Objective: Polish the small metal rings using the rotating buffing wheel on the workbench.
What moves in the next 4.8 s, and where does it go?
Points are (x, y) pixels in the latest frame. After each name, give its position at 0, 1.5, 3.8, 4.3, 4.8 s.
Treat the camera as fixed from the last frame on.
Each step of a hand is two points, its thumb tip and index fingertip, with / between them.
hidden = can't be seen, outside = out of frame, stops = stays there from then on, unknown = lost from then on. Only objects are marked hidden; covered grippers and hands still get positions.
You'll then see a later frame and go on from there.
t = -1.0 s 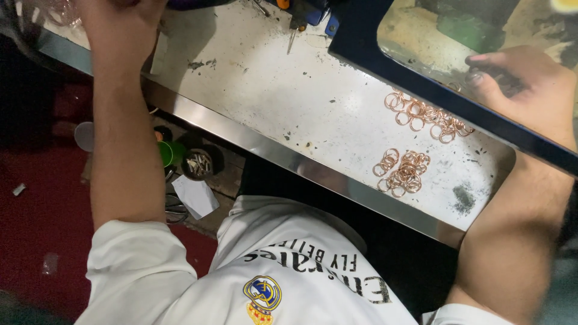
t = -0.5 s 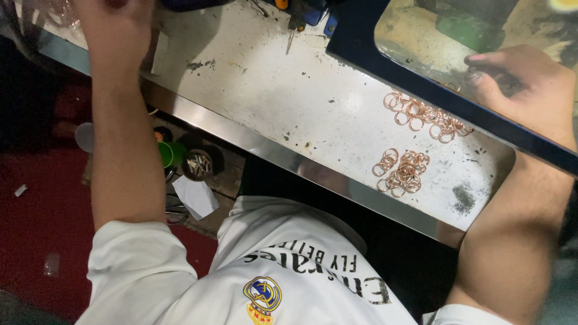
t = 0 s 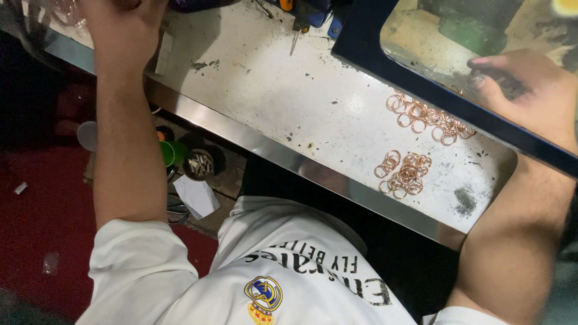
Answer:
left hand: (156, 15)/(142, 17) (157, 25)/(147, 30) (454, 95)/(408, 91) unknown

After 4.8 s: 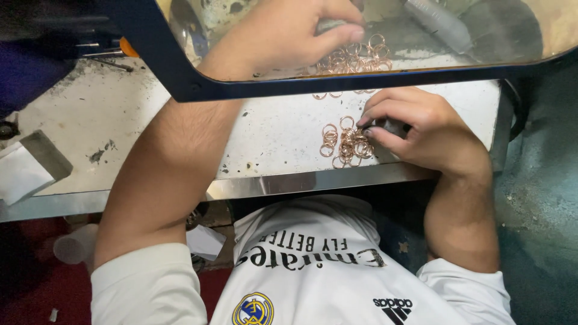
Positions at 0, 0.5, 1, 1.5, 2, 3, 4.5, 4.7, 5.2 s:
small copper-colored metal ring: (361, 130) hidden hidden hidden outside outside outside outside outside
left hand: (363, 37)/(359, 37) (361, 45)/(360, 43) (351, 38)/(349, 47) (348, 23)/(352, 31) outside outside outside outside outside
right hand: (368, 128)/(363, 124) (401, 86)/(398, 83) (394, 65)/(386, 56) (392, 54)/(381, 41) outside outside outside outside outside

